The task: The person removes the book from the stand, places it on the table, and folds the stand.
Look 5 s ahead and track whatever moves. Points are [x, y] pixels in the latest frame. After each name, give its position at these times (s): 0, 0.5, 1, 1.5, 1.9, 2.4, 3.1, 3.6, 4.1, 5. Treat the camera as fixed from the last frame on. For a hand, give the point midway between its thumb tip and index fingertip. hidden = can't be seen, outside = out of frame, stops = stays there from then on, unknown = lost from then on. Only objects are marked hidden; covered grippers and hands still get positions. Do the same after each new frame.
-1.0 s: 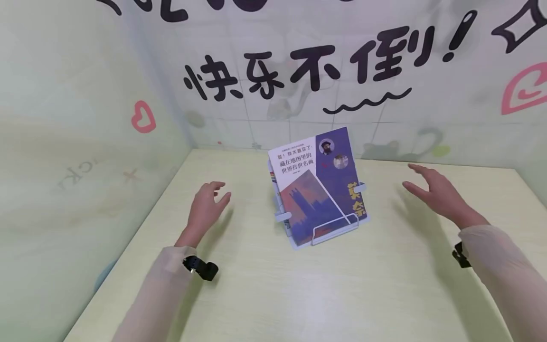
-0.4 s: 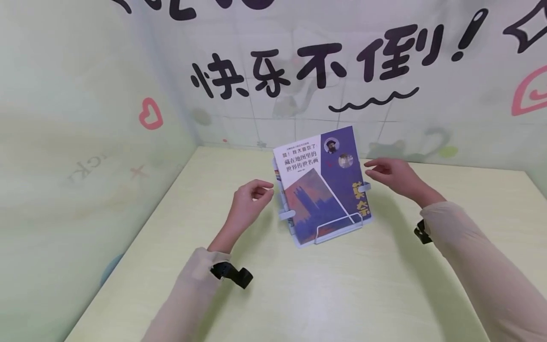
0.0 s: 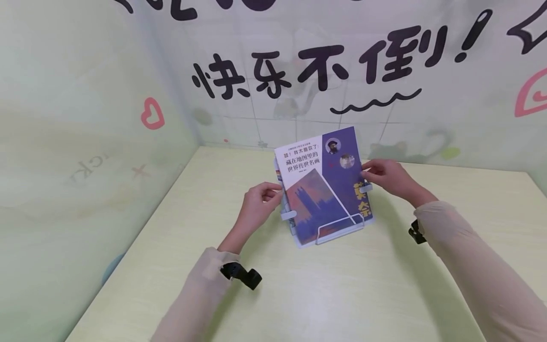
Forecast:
purple and white art book: [323, 186] [323, 185] [324, 183] [325, 179] [326, 171] [331, 145] [392, 162] [440, 209] [463, 250] [469, 268]
left hand: [276, 191] [283, 193] [281, 191] [281, 186] [280, 178] [277, 158] [330, 171] [375, 205] [395, 235] [398, 249]
right hand: [353, 174] [352, 174] [352, 173] [352, 169] [355, 159] [366, 139] [431, 156] [478, 203] [494, 241] [499, 260]

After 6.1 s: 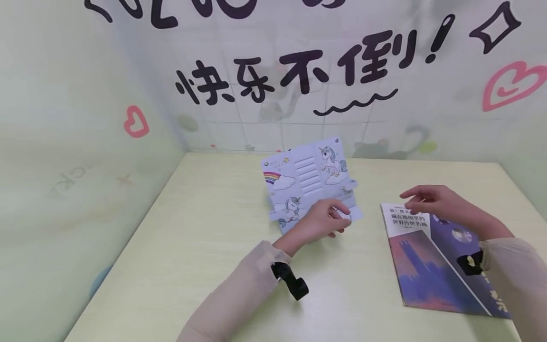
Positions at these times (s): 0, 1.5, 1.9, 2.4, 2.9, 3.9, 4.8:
light blue unicorn book stand: [310, 188] [310, 191] [310, 191] [313, 194] [318, 199] stops
left hand: [342, 218] [268, 185] [269, 184] [277, 192] [292, 206] stops
right hand: [396, 202] [337, 166] [336, 164] [332, 162] [326, 160] [348, 205] [341, 219]

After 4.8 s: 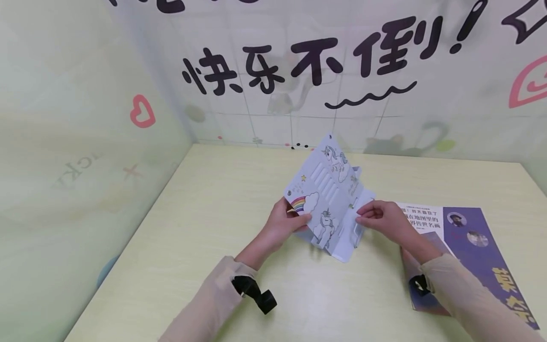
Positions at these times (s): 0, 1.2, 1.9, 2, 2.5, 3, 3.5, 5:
light blue unicorn book stand: [329, 198] [339, 204] [337, 202] [337, 202] [344, 201] [358, 209] [365, 209] [360, 207]
left hand: [302, 206] [330, 217] [302, 171] [304, 171] [322, 166] [355, 160] [370, 161] [323, 219]
right hand: [351, 218] [362, 207] [332, 221] [327, 224] [336, 223] [361, 220] [378, 220] [376, 221]

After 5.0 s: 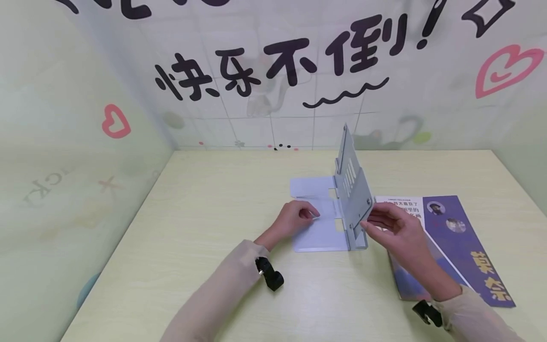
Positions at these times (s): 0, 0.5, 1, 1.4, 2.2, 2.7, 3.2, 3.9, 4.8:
light blue unicorn book stand: [342, 204] [342, 204] [341, 205] [331, 208] [312, 202] [310, 211] stops
left hand: [307, 219] [308, 221] [318, 190] [324, 168] [268, 199] [261, 217] stops
right hand: [357, 217] [356, 217] [351, 216] [334, 219] [288, 234] [281, 245] [281, 245] [353, 217] [355, 222]

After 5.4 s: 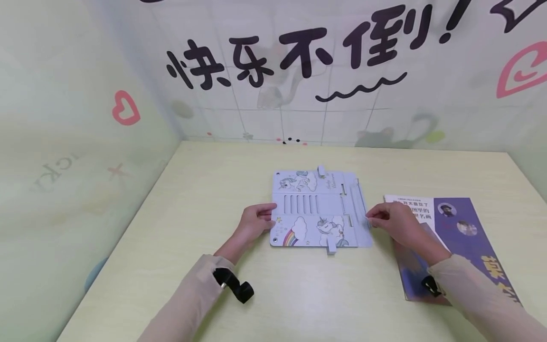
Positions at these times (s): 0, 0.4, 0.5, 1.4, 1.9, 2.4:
left hand: [268, 215] [268, 215] [268, 214] [281, 174] [311, 167] unknown
right hand: [360, 220] [349, 224] [349, 224] [340, 252] [327, 259] unknown

